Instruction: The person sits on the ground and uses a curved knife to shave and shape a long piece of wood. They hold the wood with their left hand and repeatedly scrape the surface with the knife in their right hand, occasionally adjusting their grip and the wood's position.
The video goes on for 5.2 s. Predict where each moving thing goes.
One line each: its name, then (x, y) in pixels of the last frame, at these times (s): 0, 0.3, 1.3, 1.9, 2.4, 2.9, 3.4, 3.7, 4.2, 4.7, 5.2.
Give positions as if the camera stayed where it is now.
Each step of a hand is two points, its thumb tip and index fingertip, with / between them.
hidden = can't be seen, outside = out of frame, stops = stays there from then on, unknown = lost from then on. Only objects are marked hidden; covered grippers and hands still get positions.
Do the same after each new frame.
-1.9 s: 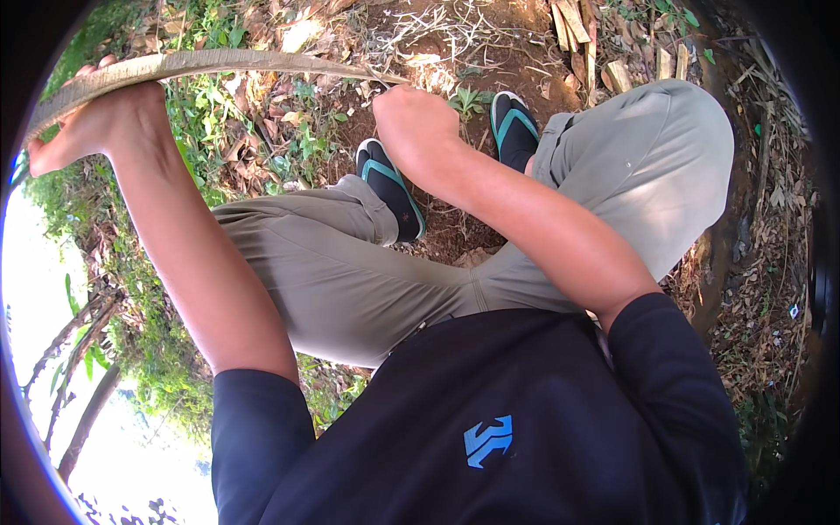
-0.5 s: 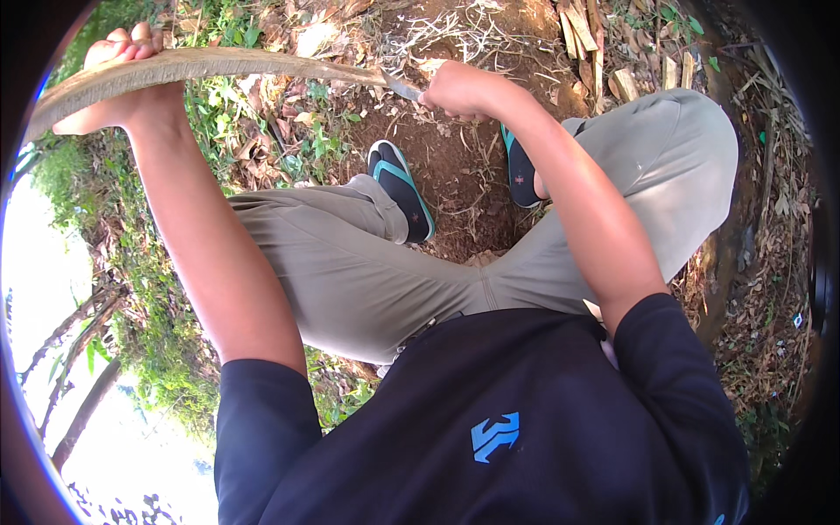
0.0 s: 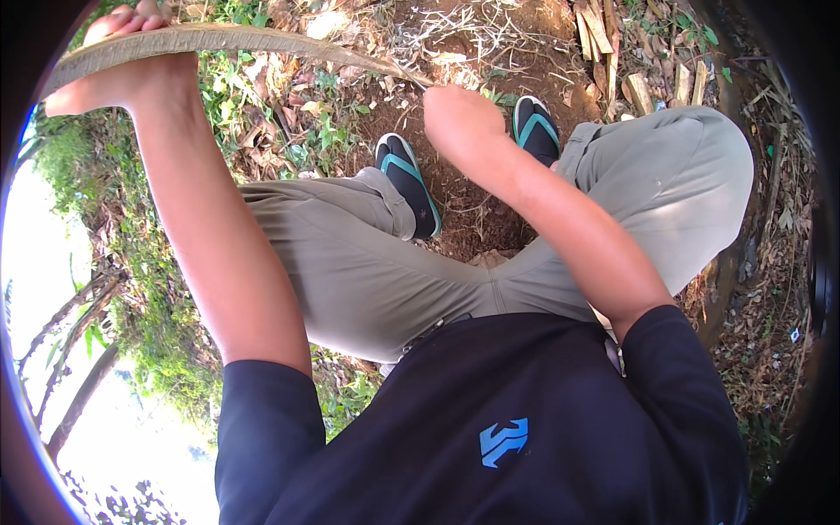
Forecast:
long shaped wooden plank: (177, 39) (189, 37) (192, 34) (192, 42) (200, 23) (195, 33) (191, 36) (188, 35) (185, 35) (186, 38) (186, 45)

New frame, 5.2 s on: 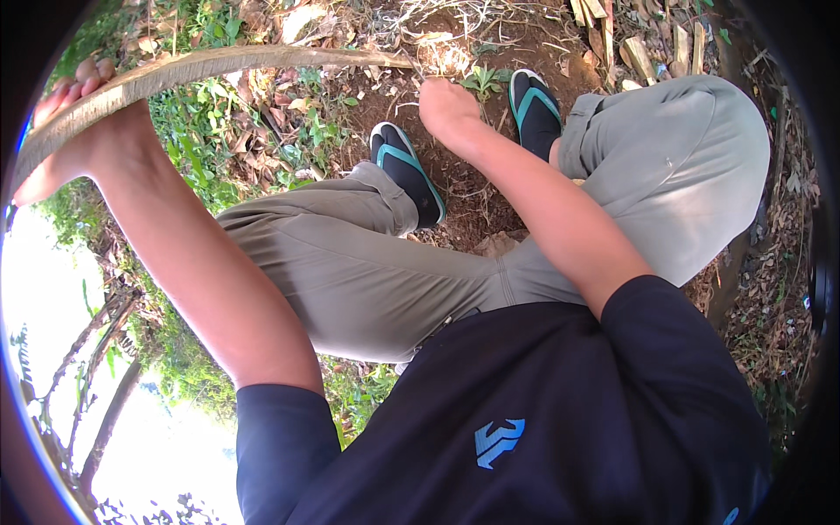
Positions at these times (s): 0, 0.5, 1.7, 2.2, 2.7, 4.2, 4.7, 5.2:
long shaped wooden plank: (142, 81) (142, 79) (146, 77) (144, 77) (142, 59) (146, 59) stops

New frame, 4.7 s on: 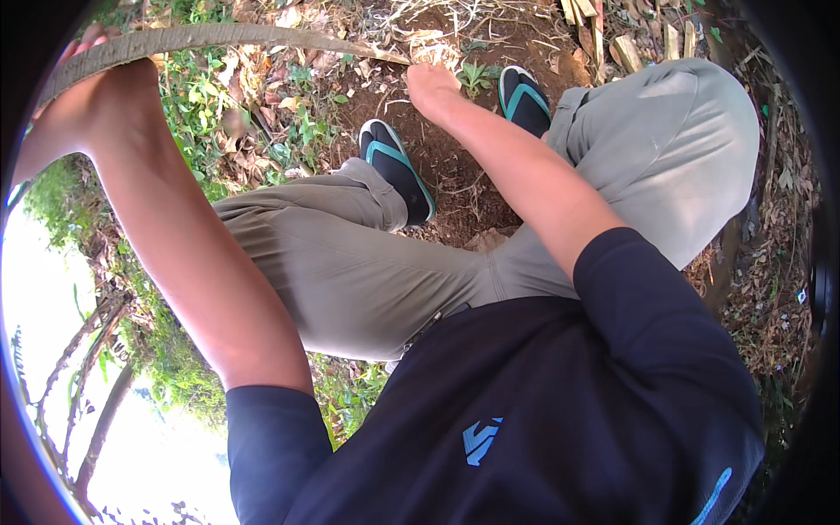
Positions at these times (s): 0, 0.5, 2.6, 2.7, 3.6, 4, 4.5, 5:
long shaped wooden plank: (140, 48) (141, 47) (112, 179) (114, 176) (118, 182) (121, 162) (119, 163) (117, 180)
curved knife with wooden handle: (411, 62) (413, 63) (401, 84) (402, 85) (395, 85) (389, 74) (397, 82) (411, 76)
right hand: (425, 81)/(422, 81) (426, 81)/(425, 84) (430, 113)/(433, 107) (430, 114)/(433, 106) (410, 105)/(415, 112) (409, 93)/(412, 91) (418, 101)/(420, 99) (428, 97)/(430, 94)

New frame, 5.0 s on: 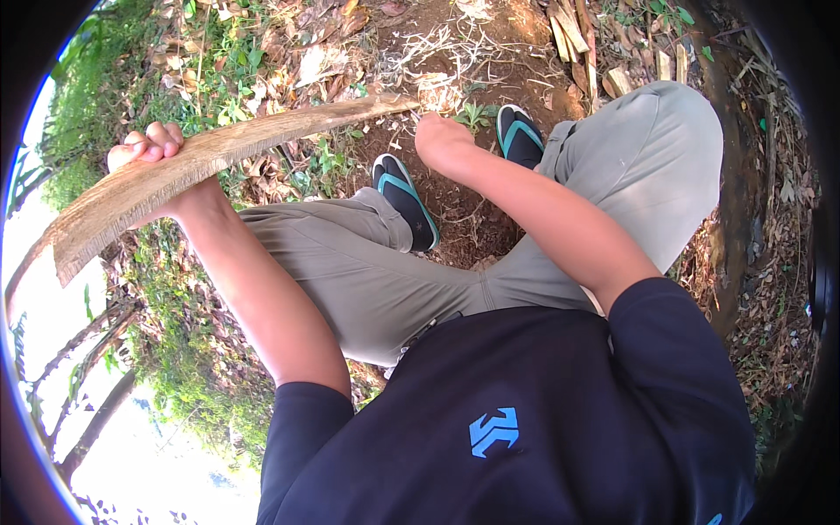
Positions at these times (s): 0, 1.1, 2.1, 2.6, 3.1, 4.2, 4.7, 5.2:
long shaped wooden plank: (171, 173) (174, 170) (146, 191) (162, 164) (183, 148) (171, 165) stops
curved knife with wooden handle: (417, 118) (403, 123) outside (121, 72) (151, 100) (152, 106) (160, 107) (153, 115)
left hand: (107, 175)/(140, 163) (113, 175)/(147, 154) (124, 156)/(168, 141) (160, 122)/(182, 84) (175, 111)/(176, 86) (164, 121)/(179, 109) (154, 137)/(186, 106) (160, 133)/(175, 121)
right hand: (432, 137)/(434, 134) (419, 147)/(426, 141) outside (128, 65)/(142, 59) (168, 88)/(166, 55) unknown

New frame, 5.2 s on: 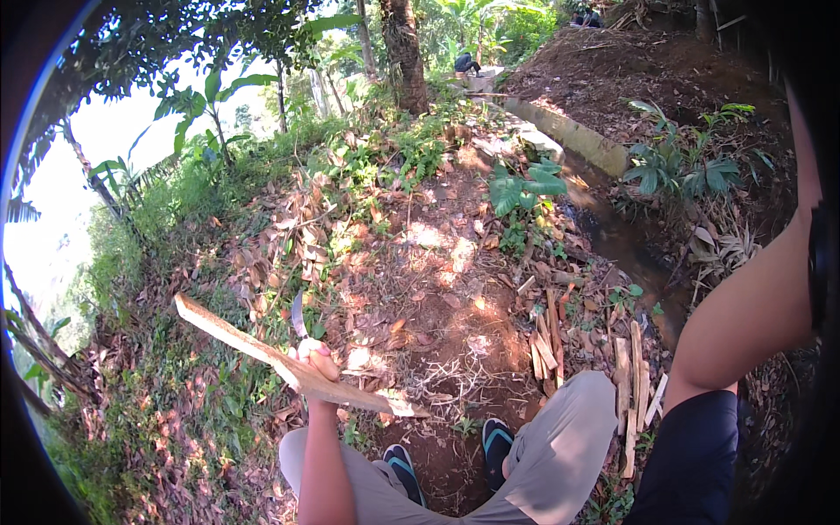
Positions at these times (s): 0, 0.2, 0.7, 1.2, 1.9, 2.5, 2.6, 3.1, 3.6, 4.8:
long shaped wooden plank: (297, 371) (303, 371) (314, 371) (310, 373) (308, 373) (306, 370) (308, 369) (312, 369) (310, 365) (317, 370)
curved knife with wooden handle: (303, 337) (310, 335) (318, 334) (315, 336) (442, 317) (440, 426) (435, 426) stops
left hand: (302, 350)/(313, 351) (317, 348)/(323, 348) (343, 351)/(338, 352) (308, 347)/(329, 354) (305, 349)/(327, 357) (299, 352)/(325, 359) (295, 351)/(326, 356) (300, 347)/(328, 359) stops

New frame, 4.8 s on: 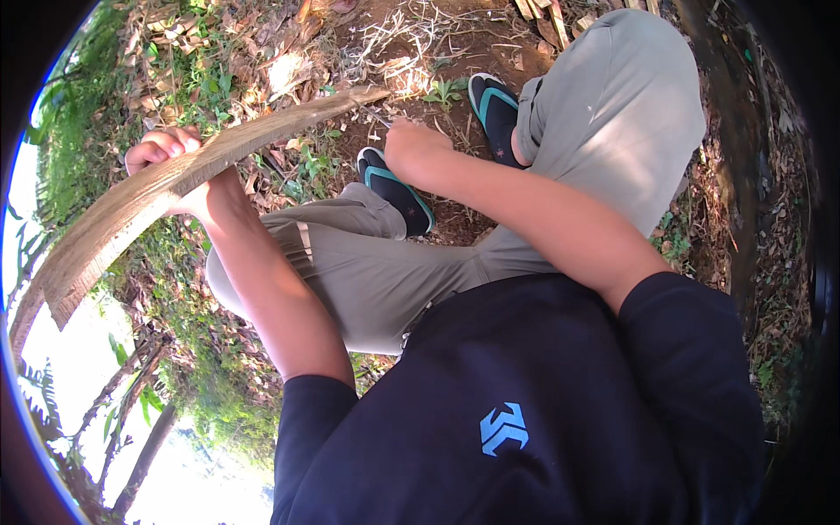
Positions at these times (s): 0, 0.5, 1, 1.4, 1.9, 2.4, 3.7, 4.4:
curved knife with wooden handle: (387, 123) (374, 111) (373, 109) (411, 102) (386, 120) (360, 109) (381, 108) (380, 110)
left hand: (116, 197)/(163, 162) (121, 188)/(159, 163) (143, 169)/(169, 153) (124, 190)/(170, 155) (126, 191)/(175, 152) (117, 201)/(150, 163) (127, 189)/(176, 158) (124, 199)/(166, 172)
right hand: (400, 147)/(406, 139) (389, 143)/(392, 140) (386, 140)/(392, 133) (419, 113)/(422, 113) (411, 153)/(411, 147) (379, 145)/(382, 134) (394, 137)/(396, 133) (390, 134)/(398, 124)

